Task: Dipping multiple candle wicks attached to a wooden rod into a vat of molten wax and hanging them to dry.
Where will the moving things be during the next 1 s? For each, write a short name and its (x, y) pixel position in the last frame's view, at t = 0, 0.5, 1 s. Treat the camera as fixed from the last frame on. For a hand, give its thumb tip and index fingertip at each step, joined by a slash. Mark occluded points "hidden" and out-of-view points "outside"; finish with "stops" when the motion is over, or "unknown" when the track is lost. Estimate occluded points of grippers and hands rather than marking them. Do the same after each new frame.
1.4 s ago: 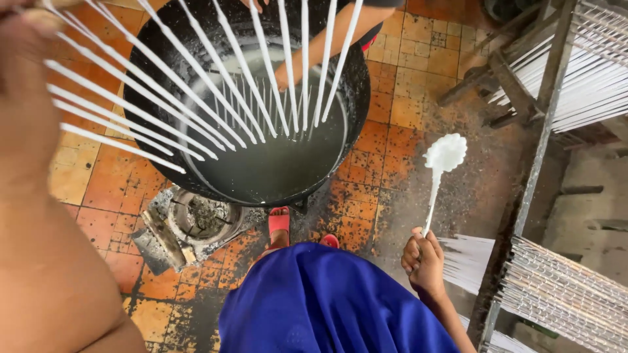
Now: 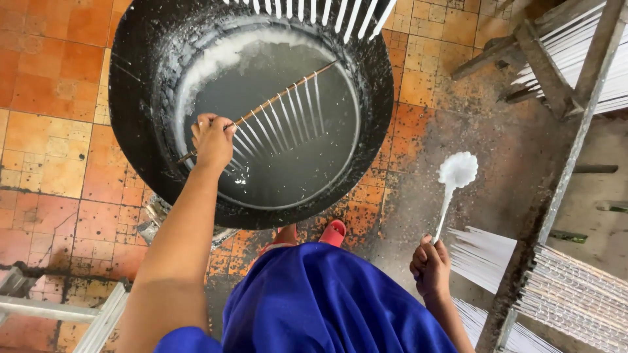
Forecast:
wooden rod with white candle wicks: (270, 120) (260, 98) (249, 89)
wax-coated ladle: (450, 191) (444, 200) (434, 204)
left hand: (231, 127)/(232, 131) (226, 112)/(228, 115) (222, 106)/(224, 111)
right hand: (423, 240)/(426, 247) (413, 244)/(415, 247) (402, 250)/(404, 254)

